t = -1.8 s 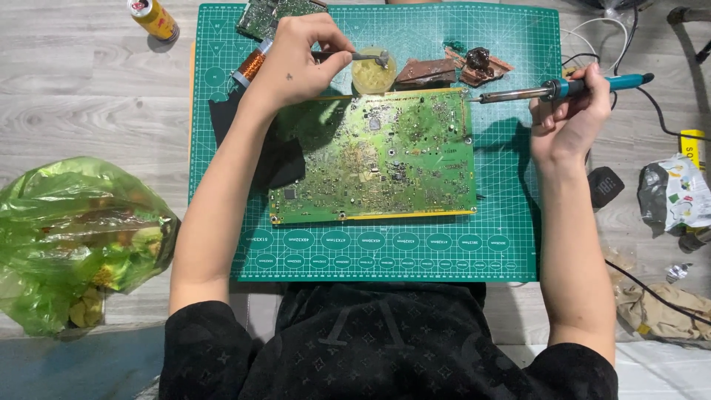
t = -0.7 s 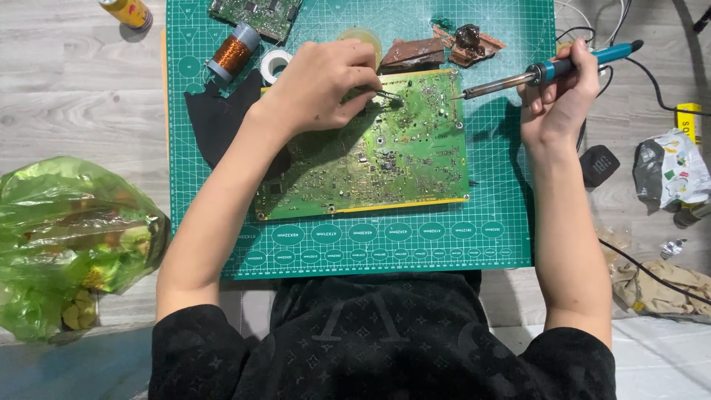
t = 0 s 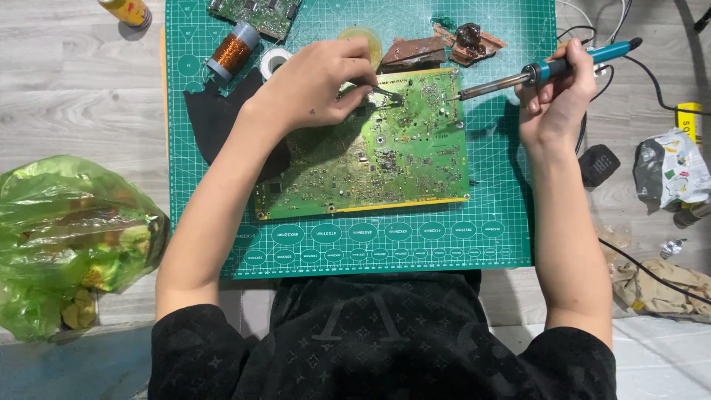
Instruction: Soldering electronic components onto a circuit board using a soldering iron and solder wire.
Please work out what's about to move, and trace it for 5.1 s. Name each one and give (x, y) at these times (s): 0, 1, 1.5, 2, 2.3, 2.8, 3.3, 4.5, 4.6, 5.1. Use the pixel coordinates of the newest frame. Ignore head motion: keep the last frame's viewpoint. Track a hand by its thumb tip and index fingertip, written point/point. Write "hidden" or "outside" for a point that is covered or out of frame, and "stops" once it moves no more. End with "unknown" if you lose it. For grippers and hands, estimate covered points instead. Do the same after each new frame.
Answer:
teal soldering iron: (542, 72) (522, 81) (514, 79) (523, 78) (529, 75) (526, 76) (527, 74) (502, 85) stops
metal tweezers: (370, 88) (377, 88) (378, 87) (374, 73) (384, 79) (377, 93) (358, 101) (372, 130) stops
small silver electronic component: (397, 99) (404, 103) (405, 104) (407, 103) (407, 103) (404, 106) (400, 101) (395, 113) stops
left hand: (359, 87)/(365, 83) (370, 89)/(372, 84) (369, 87)/(373, 82) (364, 73)/(368, 68) (378, 80)/(379, 75) (368, 91)/(369, 90) (352, 92)/(358, 85) (361, 124)/(370, 116) (361, 125)/(370, 116) (365, 129)/(372, 119)
right hand: (583, 45)/(562, 62) (550, 52)/(540, 69) (540, 51)/(532, 69) (552, 48)/(541, 64) (559, 45)/(545, 64) (557, 45)/(543, 64) (558, 50)/(540, 64) (524, 59)/(515, 74) (521, 60)/(513, 77) (523, 64)/(516, 82)

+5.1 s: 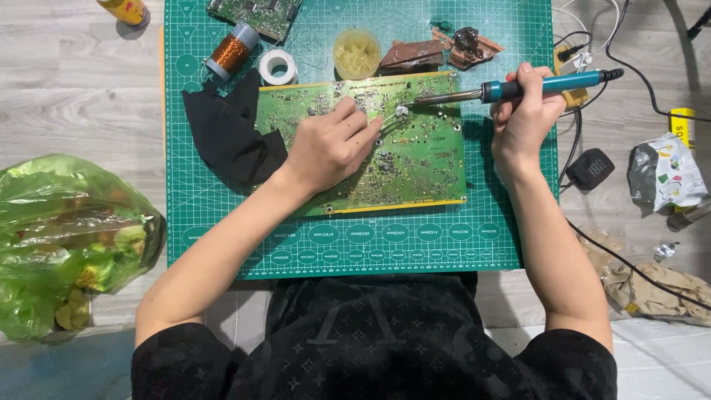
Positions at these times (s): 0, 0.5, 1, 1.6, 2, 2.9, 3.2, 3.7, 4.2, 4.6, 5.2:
teal soldering iron: (505, 90) (507, 93) (508, 97) (508, 96) (516, 94) (513, 92) (510, 91) (520, 83) (523, 79) (527, 77) (511, 81)
metal tweezers: (380, 129) (382, 129) (383, 130) (384, 130) (384, 130) (385, 130) (385, 129) (374, 105) (371, 105) (371, 104) (380, 111)
left hand: (370, 128)/(377, 118) (374, 128)/(379, 121) (376, 128)/(379, 123) (376, 128)/(381, 121) (375, 127)/(381, 122) (376, 127)/(382, 120) (376, 126)/(382, 118) (363, 102)/(371, 93) (367, 100)/(372, 91) (363, 97)/(369, 89) (371, 97)/(378, 91)
right hand: (529, 65)/(521, 83) (530, 69)/(522, 86) (530, 74)/(525, 88) (528, 73)/(525, 88) (543, 69)/(533, 86) (536, 69)/(528, 86) (533, 68)/(527, 84) (548, 57)/(537, 75) (552, 53)/(538, 72) (557, 52)/(541, 69) (535, 56)/(529, 71)

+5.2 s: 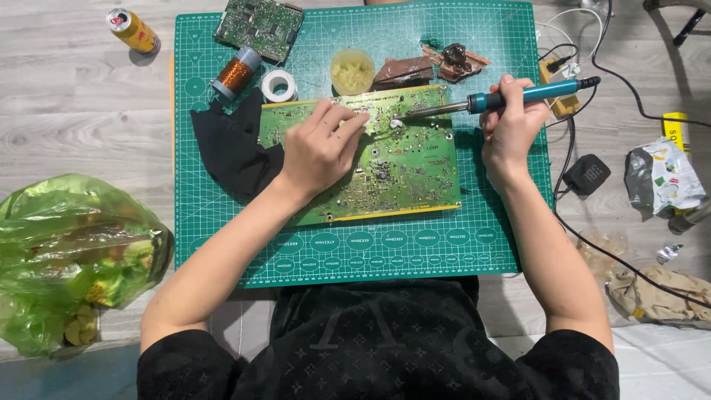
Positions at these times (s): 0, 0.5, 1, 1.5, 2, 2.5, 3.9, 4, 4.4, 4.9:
teal soldering iron: (490, 101) (490, 101) (491, 100) (492, 101) (491, 101) (491, 102) (493, 101) (499, 97) (496, 98) (504, 90)
right hand: (510, 79)/(506, 92) (508, 76)/(497, 94) (511, 76)/(500, 93) (514, 75)/(501, 93) (513, 75)/(502, 93) (514, 78)/(505, 92) (514, 76)/(505, 90) (522, 71)/(509, 89) (520, 71)/(507, 89) (529, 64)/(512, 82)

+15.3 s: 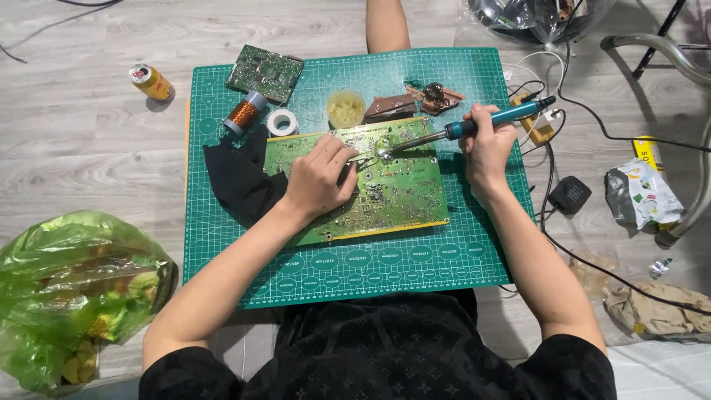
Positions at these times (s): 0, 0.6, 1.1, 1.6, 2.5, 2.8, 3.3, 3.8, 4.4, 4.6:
teal soldering iron: (467, 128) (478, 122) (477, 116) (476, 116) (478, 115) (468, 120) (476, 118) stops
metal tweezers: (358, 161) (360, 169) (372, 173) (366, 163) (354, 153) (353, 150) (354, 146) (358, 158) stops
left hand: (352, 160)/(354, 156) (358, 169)/(359, 165) (362, 165)/(369, 161) (359, 156)/(367, 151) (344, 155)/(350, 150) (342, 152)/(353, 144) (340, 145)/(354, 138) (347, 155)/(357, 149) stops
right hand: (478, 105)/(468, 120) (494, 100)/(483, 115) (495, 94)/(481, 108) (494, 94)/(481, 108) (495, 93)/(482, 108) (484, 96)/(473, 111) (493, 96)/(481, 110) (487, 95)/(475, 110) stops

